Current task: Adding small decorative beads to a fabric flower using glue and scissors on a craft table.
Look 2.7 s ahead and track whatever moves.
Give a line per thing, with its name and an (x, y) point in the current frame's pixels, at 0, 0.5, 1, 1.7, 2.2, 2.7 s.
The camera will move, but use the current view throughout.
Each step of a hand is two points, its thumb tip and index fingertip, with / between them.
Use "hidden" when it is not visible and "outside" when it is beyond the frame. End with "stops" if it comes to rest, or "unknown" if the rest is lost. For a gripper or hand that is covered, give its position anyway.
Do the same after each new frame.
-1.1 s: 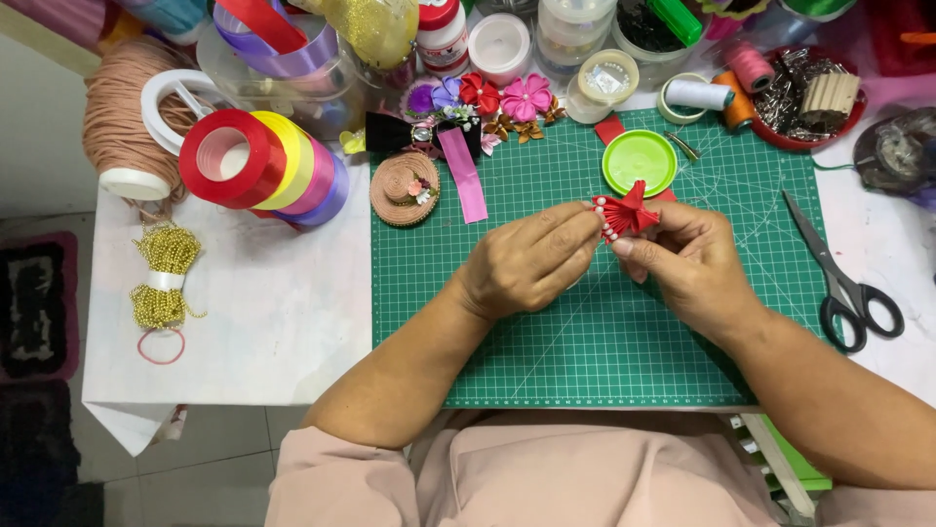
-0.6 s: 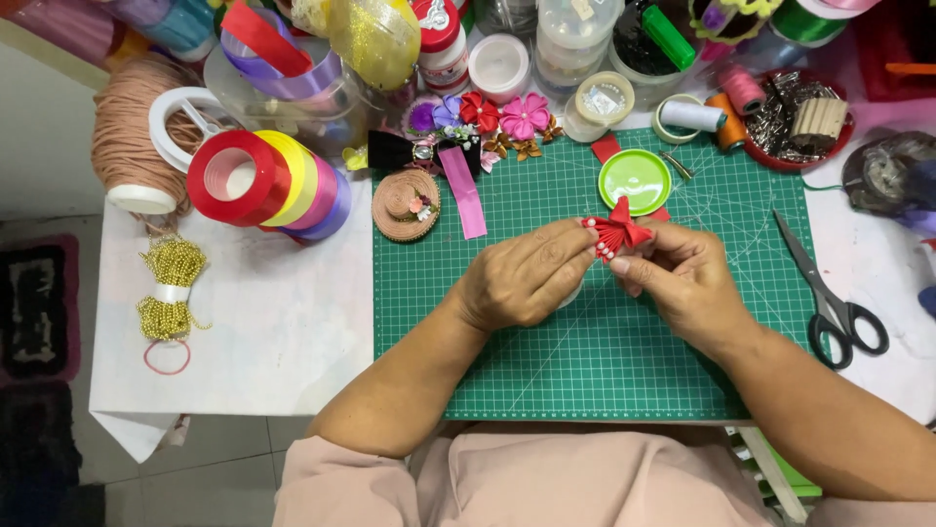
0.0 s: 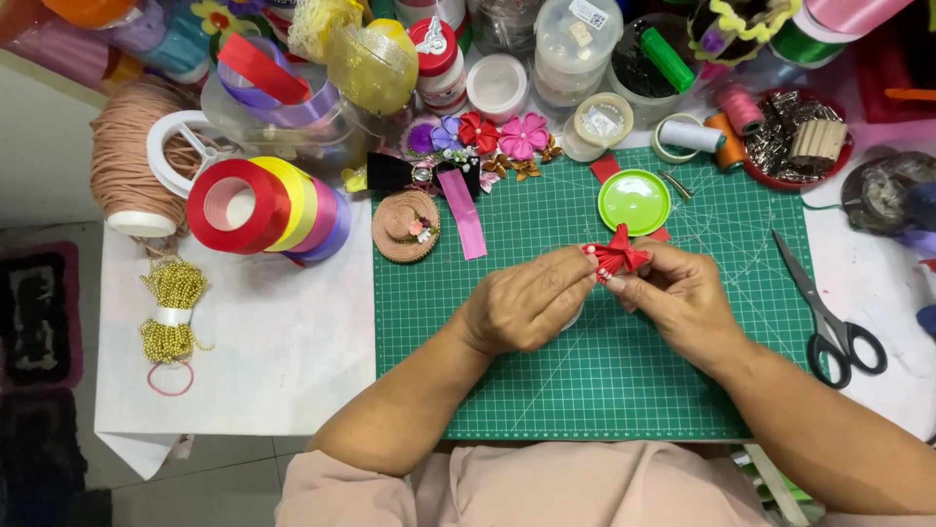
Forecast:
red ribbon flower with pearl beads: (616, 256) (617, 257) (617, 266) (618, 288) (619, 288) (609, 280)
left hand: (584, 292)/(599, 278) (588, 287)/(600, 277) (589, 281)/(591, 275) (598, 283)/(605, 288) (616, 300)/(621, 302) (612, 301)/(602, 247)
right hand: (605, 283)/(608, 288) (611, 286)/(611, 275) (612, 305)/(613, 292) (635, 273)/(631, 254) (622, 281)/(620, 281) (614, 279)/(614, 279)

